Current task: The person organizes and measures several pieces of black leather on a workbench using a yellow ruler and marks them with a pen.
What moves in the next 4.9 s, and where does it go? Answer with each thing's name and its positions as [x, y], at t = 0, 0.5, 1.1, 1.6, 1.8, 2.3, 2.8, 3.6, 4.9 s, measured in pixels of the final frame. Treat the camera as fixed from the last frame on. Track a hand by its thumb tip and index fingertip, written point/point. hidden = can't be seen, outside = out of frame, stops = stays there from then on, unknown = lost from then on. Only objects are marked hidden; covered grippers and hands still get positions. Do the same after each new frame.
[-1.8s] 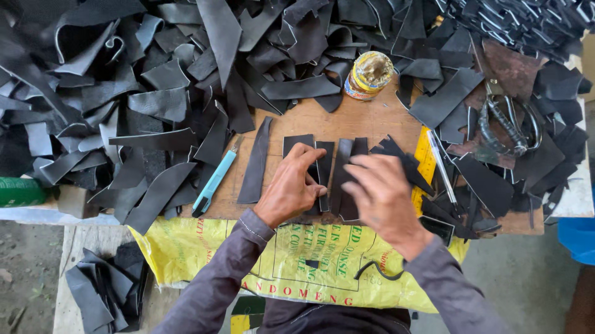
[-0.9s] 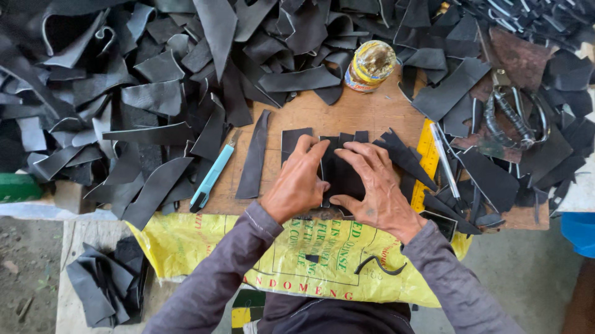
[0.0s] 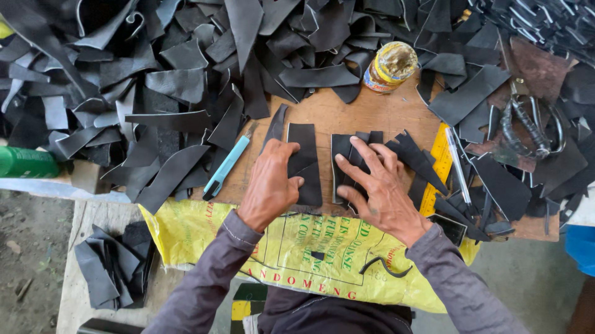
wide black leather patch: [304, 164] [307, 164] [316, 166] stops
left hand: [297, 180]/[296, 146] [301, 178]/[301, 144] [310, 180]/[311, 143] [313, 178]/[313, 143] [312, 180]/[312, 145] [312, 179]/[310, 144] [321, 179]/[311, 142] [325, 189]/[320, 157] [332, 202]/[340, 156]
right hand: [339, 194]/[336, 160] [337, 205]/[337, 161] [333, 194]/[336, 149] [338, 202]/[335, 151] [335, 206]/[336, 152] [334, 206]/[336, 151] [335, 193]/[337, 152] [333, 197]/[337, 153] [347, 197]/[352, 160]

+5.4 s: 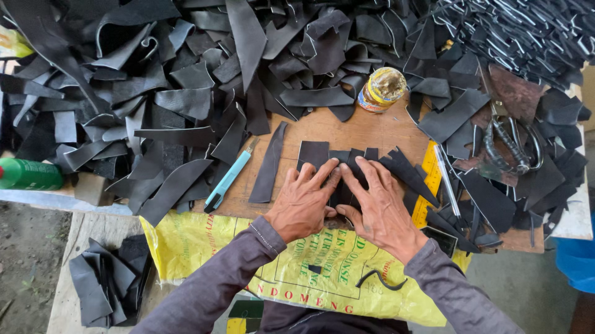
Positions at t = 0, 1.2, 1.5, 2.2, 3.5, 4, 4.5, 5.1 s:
wide black leather patch: [313, 179] [305, 190] stops
tapered black leather strip: [268, 166] [268, 166] [268, 166] [268, 166] [268, 166] [268, 166] [260, 175] [353, 48]
black leather strip with curved edge: hidden hidden hidden hidden [265, 177] [214, 194] [205, 201] [260, 194]
left hand: [330, 216]/[335, 169] [266, 199]/[246, 199] [267, 206]/[250, 206] [120, 145]/[117, 152] [261, 217]/[254, 193] [222, 228]/[219, 191] [213, 237]/[205, 190] [258, 227]/[259, 181]
right hand: [341, 208]/[345, 166] [304, 208]/[298, 182] [302, 201]/[296, 181] [241, 152]/[233, 146] [281, 151]/[282, 150] [270, 166]/[259, 157] [249, 176]/[240, 171] [351, 53]/[348, 32]

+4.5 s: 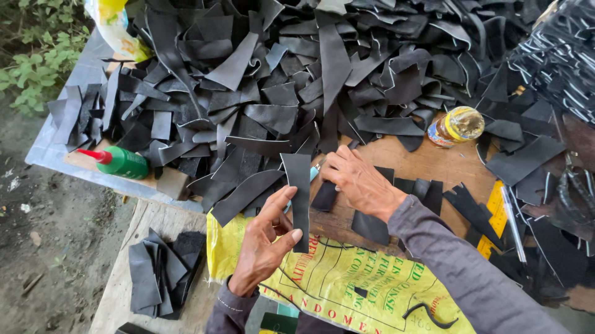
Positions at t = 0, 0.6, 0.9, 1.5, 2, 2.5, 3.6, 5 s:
tapered black leather strip: [330, 186] [457, 82] [482, 96] stops
black leather strip with curved edge: [299, 201] [344, 203] [352, 196] [355, 198] [356, 198] [360, 199] [352, 196] [352, 196]
light blue utility knife: [311, 176] [311, 176] [311, 176] [311, 176] [311, 176] [315, 186] [315, 216] [267, 250]
yellow try square ruler: [495, 221] [495, 221] [495, 221] [495, 221] [495, 221] [495, 221] [521, 236] [302, 193]
jagged black leather piece: [472, 211] [472, 211] [472, 211] [472, 211] [472, 211] [472, 211] [485, 205] [488, 208]
narrow black leather offcut: [476, 242] [476, 242] [476, 242] [476, 242] [476, 242] hidden [494, 246] [457, 241]
left hand: [299, 236]/[296, 192] [337, 234]/[344, 191] [342, 221]/[351, 179] [353, 216]/[345, 188] [354, 223]/[346, 217] [320, 201]/[315, 187] [330, 222]/[318, 204] [291, 246]/[299, 250]
right hand: [334, 185]/[327, 179] [473, 89]/[476, 71] [393, 187]/[390, 173] [375, 205]/[367, 181] [366, 208]/[369, 180] [367, 212]/[374, 182] [534, 310]/[539, 273] [479, 248]/[480, 237]

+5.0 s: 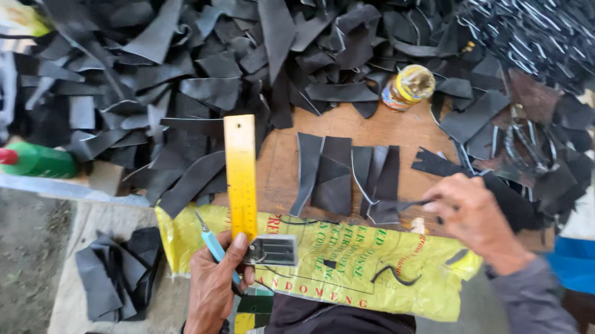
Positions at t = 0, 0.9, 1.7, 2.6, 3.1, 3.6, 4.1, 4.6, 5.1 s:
light blue utility knife: [215, 248] [242, 239] [277, 243] [233, 246] [269, 266] [273, 245] [275, 239] stops
yellow try square ruler: [242, 181] [279, 181] [303, 191] [263, 190] [298, 207] [302, 194] [303, 186] [303, 182] [303, 180]
narrow black leather offcut: [409, 204] [444, 199] stops
left hand: [241, 239]/[252, 241] [265, 229]/[275, 231] [296, 230]/[301, 239] [255, 230]/[261, 233] [284, 252]/[295, 260] [294, 233]/[300, 236] [296, 224]/[299, 233] [298, 221]/[300, 233] [301, 219]/[303, 233]
right hand: [429, 208]/[429, 197] [367, 211]/[366, 200] [320, 183]/[315, 151] [309, 194]/[310, 172] [311, 193]/[311, 166] [320, 183]/[308, 149] [313, 183]/[304, 150] [314, 180]/[302, 148] [306, 194]/[303, 146]

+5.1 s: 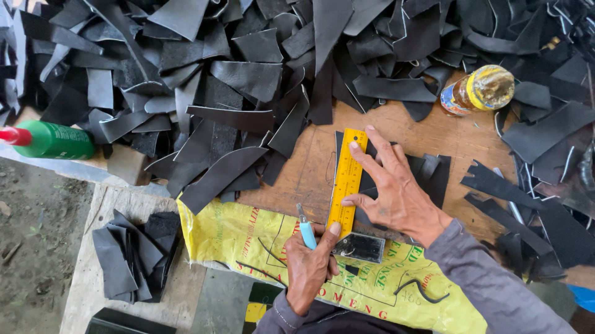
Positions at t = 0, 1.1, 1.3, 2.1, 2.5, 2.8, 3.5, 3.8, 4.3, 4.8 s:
light blue utility knife: [309, 238] [324, 173] [323, 170] [326, 170] [327, 171] [327, 176] [322, 204] [327, 167] [329, 166] [327, 186]
yellow try square ruler: [347, 184] [338, 189] [339, 189] [338, 192] [339, 192] [340, 192] [341, 188] [338, 190] [340, 188] [342, 186]
left hand: [337, 225]/[336, 238] [343, 171]/[345, 160] [346, 160]/[347, 157] [345, 160]/[342, 165] [344, 171]/[342, 172] [342, 178]/[341, 176] [336, 206]/[336, 210] [342, 161]/[340, 167] [343, 167]/[342, 174] [339, 191]/[339, 195]
right hand: [348, 200]/[354, 145] [356, 202]/[359, 142] [359, 201]/[359, 142] [358, 202]/[357, 143] [360, 204]/[357, 144] [359, 204]/[357, 144] [350, 202]/[357, 141] [355, 203]/[358, 142] stops

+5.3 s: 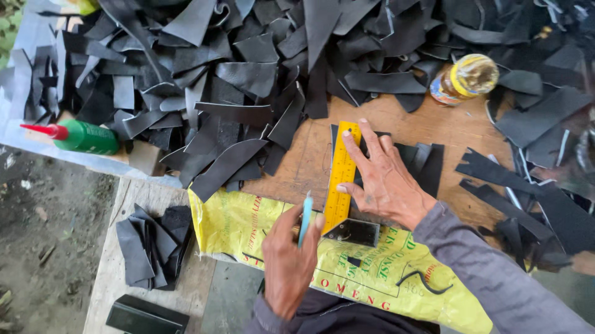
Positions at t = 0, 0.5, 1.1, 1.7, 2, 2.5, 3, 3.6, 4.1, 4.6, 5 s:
black leather strip with curved edge: [336, 169] [336, 169] [339, 167] [338, 170] [375, 114] [377, 165] [380, 156] [354, 149] [342, 152] [344, 155] [345, 157]
light blue utility knife: [306, 220] [262, 222] [207, 188] [177, 11] [219, 39] [205, 38] stops
yellow try square ruler: [341, 178] [304, 161] [269, 132] outside outside [205, 8] stops
large scissors with black handles: hidden outside outside outside outside outside outside outside [377, 266] [371, 258] [373, 258]
left hand: [319, 219]/[308, 209] [282, 226]/[267, 213] [227, 193]/[210, 177] [178, 36]/[159, 27] [227, 48]/[211, 23] [394, 196]/[393, 177] [387, 192]/[386, 159] [359, 187]/[353, 145] [342, 191]/[336, 145] [343, 198]/[338, 151] [343, 199]/[338, 152]
right hand: [344, 188]/[348, 131] [352, 167]/[359, 120] [340, 164]/[342, 125] [335, 149]/[337, 127] [397, 119]/[399, 105] [425, 208]/[424, 196] outside outside [372, 296]/[376, 281] [350, 288]/[364, 290] [352, 289]/[365, 292]

